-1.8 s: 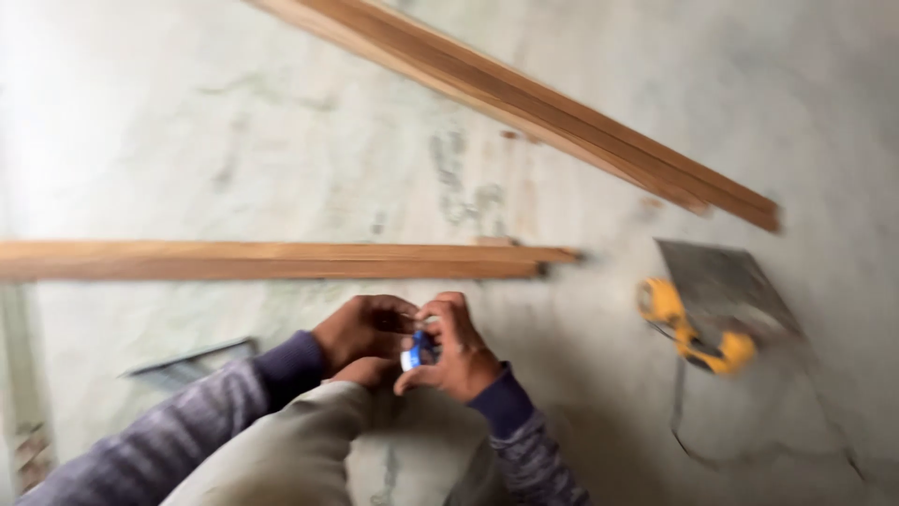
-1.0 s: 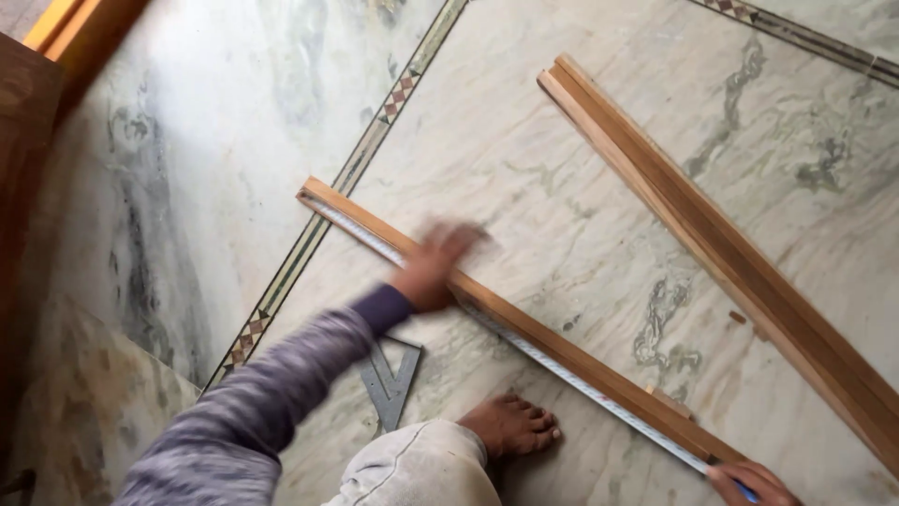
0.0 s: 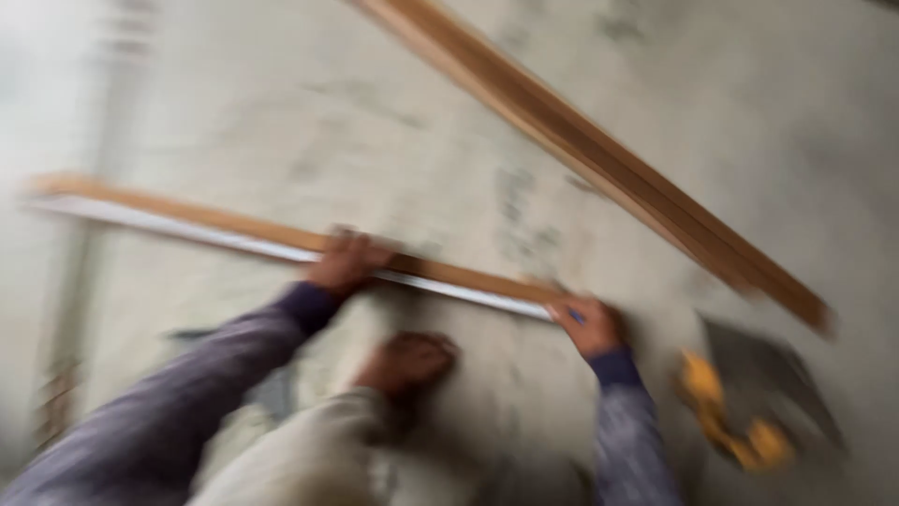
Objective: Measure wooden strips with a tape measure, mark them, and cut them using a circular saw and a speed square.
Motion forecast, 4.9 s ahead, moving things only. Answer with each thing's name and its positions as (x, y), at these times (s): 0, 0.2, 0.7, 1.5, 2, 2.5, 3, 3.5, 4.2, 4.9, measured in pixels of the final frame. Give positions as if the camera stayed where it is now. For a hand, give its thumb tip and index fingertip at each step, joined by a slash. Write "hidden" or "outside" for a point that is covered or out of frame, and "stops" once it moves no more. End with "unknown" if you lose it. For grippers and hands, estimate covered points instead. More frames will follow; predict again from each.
blue tape measure: (576, 315) (637, 326) (634, 320) (628, 353) (606, 381) (640, 404) (653, 412) (645, 402) (621, 338) (625, 354)
grey metal speed square: (270, 387) (270, 387) (270, 387) (270, 387) (255, 387) (385, 221) (513, 335) (515, 348) (512, 347) (524, 355)
pair of wooden strips: (323, 249) (396, 264) (399, 267) (334, 272) (413, 295) stops
left hand: (387, 279)/(402, 260) (428, 354)/(455, 337) (415, 359)/(440, 342) (326, 321)/(358, 259) (292, 365)/(300, 337) (439, 353)/(448, 334) (506, 287)/(505, 290) (519, 311)/(509, 309) (495, 305)/(533, 293) (478, 330)/(508, 301)
right hand: (553, 311)/(562, 305) (610, 321)/(620, 319) (610, 315)/(626, 308) (603, 354)/(609, 348) (583, 385)/(588, 377) (613, 406)/(617, 400) (624, 408)/(629, 405) (617, 396)/(623, 392) (596, 339)/(598, 330) (602, 347)/(613, 346)

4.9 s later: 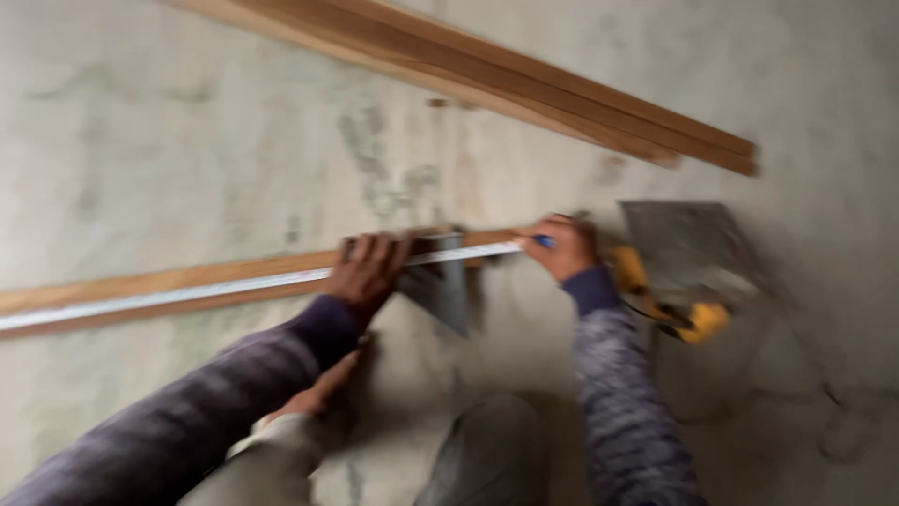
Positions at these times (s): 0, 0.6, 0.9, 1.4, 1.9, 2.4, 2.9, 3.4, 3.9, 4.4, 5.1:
blue tape measure: (542, 240) (555, 236) (556, 236) (556, 236) (556, 237) (556, 239) (558, 242) (556, 339) (594, 424) (582, 427) (582, 427)
yellow circular saw: (681, 270) (681, 270) (681, 270) (681, 270) (681, 270) (681, 270) (681, 270) (681, 270) (681, 270) (681, 270) (667, 249)
left hand: (388, 272)/(406, 232) (373, 275)/(401, 224) (375, 270)/(396, 223) (371, 273)/(389, 229) (374, 272)/(391, 229) (372, 269)/(391, 224) (377, 272)/(396, 221) (376, 370)/(397, 320) (383, 265)/(414, 213) (377, 259)/(401, 213) (374, 256)/(400, 215)
right hand: (517, 242)/(529, 236) (519, 239)/(528, 241) (519, 238)/(525, 240) (521, 240)/(526, 242) (522, 240)/(527, 242) (523, 242)/(529, 240) (523, 245)/(528, 239) (505, 336)/(513, 314) (553, 407)/(586, 389) (696, 361)/(646, 337) (727, 303)/(698, 295)

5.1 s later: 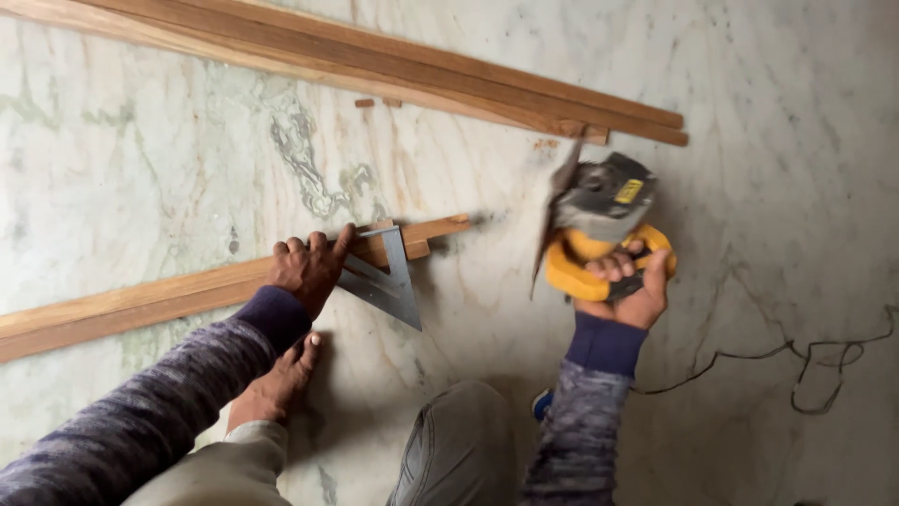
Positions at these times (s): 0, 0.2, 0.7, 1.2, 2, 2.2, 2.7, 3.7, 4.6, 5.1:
grey metal speed square: (385, 274) (387, 273) (382, 272) (377, 272) (375, 271) (374, 270) (370, 268) (383, 266) (112, 417) (112, 417)
yellow circular saw: (604, 218) (562, 254) (494, 275) (480, 277) (478, 273) (478, 271) (467, 237) (634, 257) (622, 251) (622, 251)
small wooden offcut: hidden hidden hidden hidden hidden hidden hidden (446, 203) (478, 188) (482, 244)
left hand: (325, 264)/(346, 221) (325, 263)/(348, 219) (324, 268)/(347, 218) (326, 271)/(348, 217) (328, 263)/(350, 217) (330, 264)/(349, 218) (332, 264)/(347, 218) (325, 242)/(339, 232) (314, 358)/(313, 329) (213, 319)/(208, 258)
right hand: (664, 261)/(638, 257) (582, 292)/(585, 275) (503, 327)/(514, 310) (495, 323)/(499, 313) (492, 319)/(495, 321) (491, 317)/(496, 320) (484, 276)/(487, 280) (664, 302)/(654, 286) (467, 216)/(458, 203) (528, 411)/(546, 387)

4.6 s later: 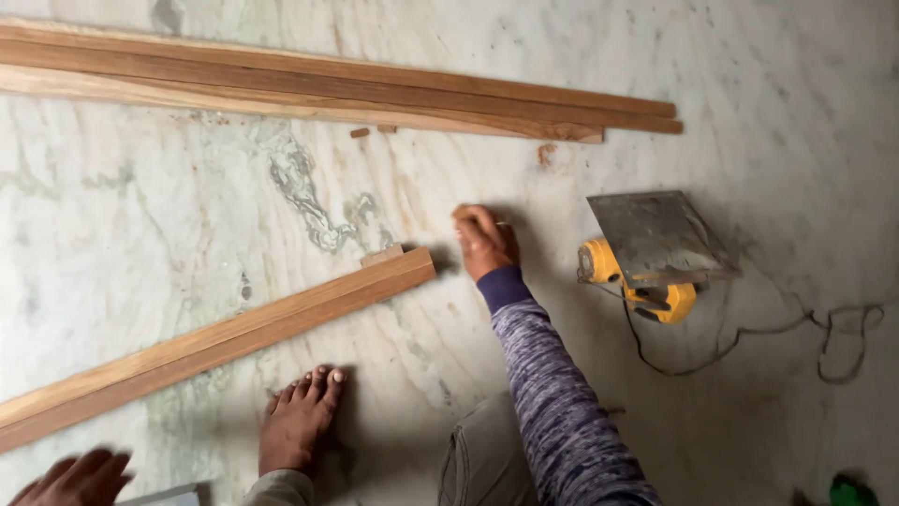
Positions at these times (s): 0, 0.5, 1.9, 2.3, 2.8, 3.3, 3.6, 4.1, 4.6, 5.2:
blue tape measure: (567, 408) (567, 408) (390, 187) (353, 382) (432, 401) (379, 363) (377, 385) (375, 376) (372, 364) (373, 366)
pair of wooden strips: (218, 344) (235, 342) (155, 385) stops
small wooden offcut: (472, 215) (480, 280) stops
left hand: (335, 398)/(330, 369) (233, 375)/(222, 316) (322, 344)/(329, 329) (337, 379)/(345, 373) (317, 408)/(300, 388) (336, 266)/(336, 266) (323, 216)/(318, 208) (329, 252)/(328, 247) (340, 268)/(335, 262) (340, 270)/(336, 265)
right hand: (465, 239)/(454, 229) (551, 421)/(565, 394) (385, 205)/(367, 183) (321, 417)/(337, 345) (426, 402)/(429, 403) (373, 353)/(377, 363) (376, 369)/(377, 379) (375, 366)/(377, 374) (371, 351)/(371, 359) (372, 352)/(370, 359)

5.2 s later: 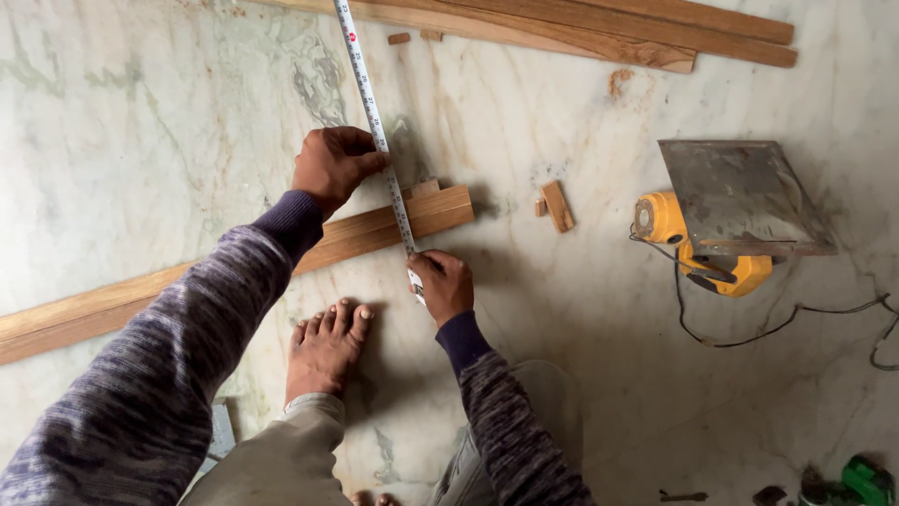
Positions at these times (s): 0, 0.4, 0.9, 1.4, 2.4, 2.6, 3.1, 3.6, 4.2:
blue tape measure: (419, 280) (419, 282) (417, 282) (417, 282) (416, 287) (446, 296) (499, 304) (549, 312) (549, 312)
pair of wooden strips: (176, 288) (176, 288) (176, 288) (176, 288) (176, 288) (176, 288) (249, 265) (152, 196) outside
pair of long wooden strips: (590, 11) (590, 11) (590, 11) (590, 11) (590, 11) (590, 11) (590, 11) (590, 11) outside
left hand: (384, 160)/(379, 153) (384, 163)/(377, 158) (381, 164)/(375, 156) (381, 162)/(375, 154) (384, 178)/(379, 169) (376, 251)/(368, 201) (278, 271)/(283, 211) (196, 212)/(178, 145) (120, 222)/(107, 158)
right hand: (412, 256)/(408, 262) (412, 260)/(409, 267) (413, 258)/(409, 265) (413, 257)/(410, 263) (413, 262)/(411, 267) (439, 269)/(438, 270) (539, 280)/(566, 257) (533, 129)/(545, 103) (515, 13)/outside

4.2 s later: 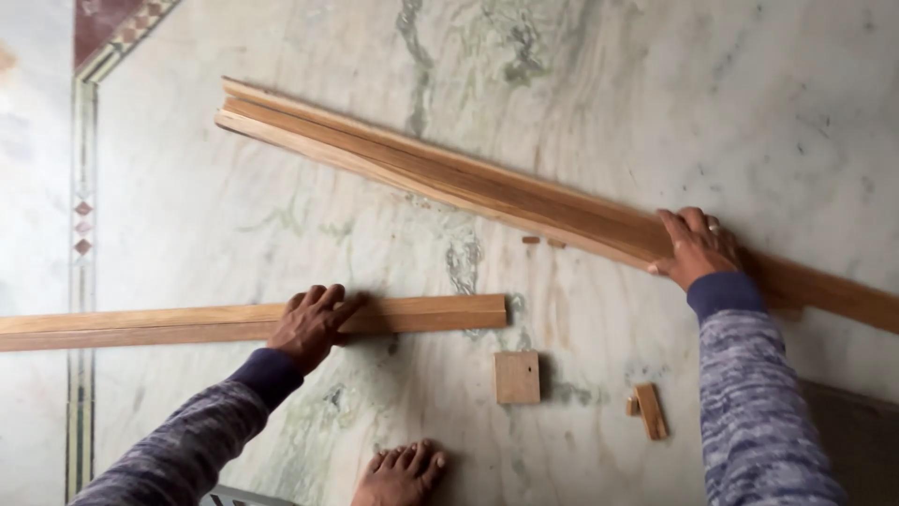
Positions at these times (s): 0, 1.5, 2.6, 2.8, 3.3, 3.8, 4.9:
pair of wooden strips: (239, 323) (322, 306) (433, 248) stops
pair of long wooden strips: (569, 214) (546, 144) (450, 333) (408, 364) (411, 365) (416, 369) (408, 370)
left hand: (347, 336)/(363, 296) (353, 327)/(371, 278) (361, 333)/(380, 298) (413, 434)/(427, 410) (461, 471)/(462, 452) (481, 455)/(465, 428) (482, 463)/(471, 431)
right hand: (652, 269)/(664, 216) (690, 199)/(684, 176) (490, 350)/(497, 314) (430, 388)/(436, 352) (409, 369)/(408, 348) (667, 379)/(688, 371) (616, 388)/(627, 374)

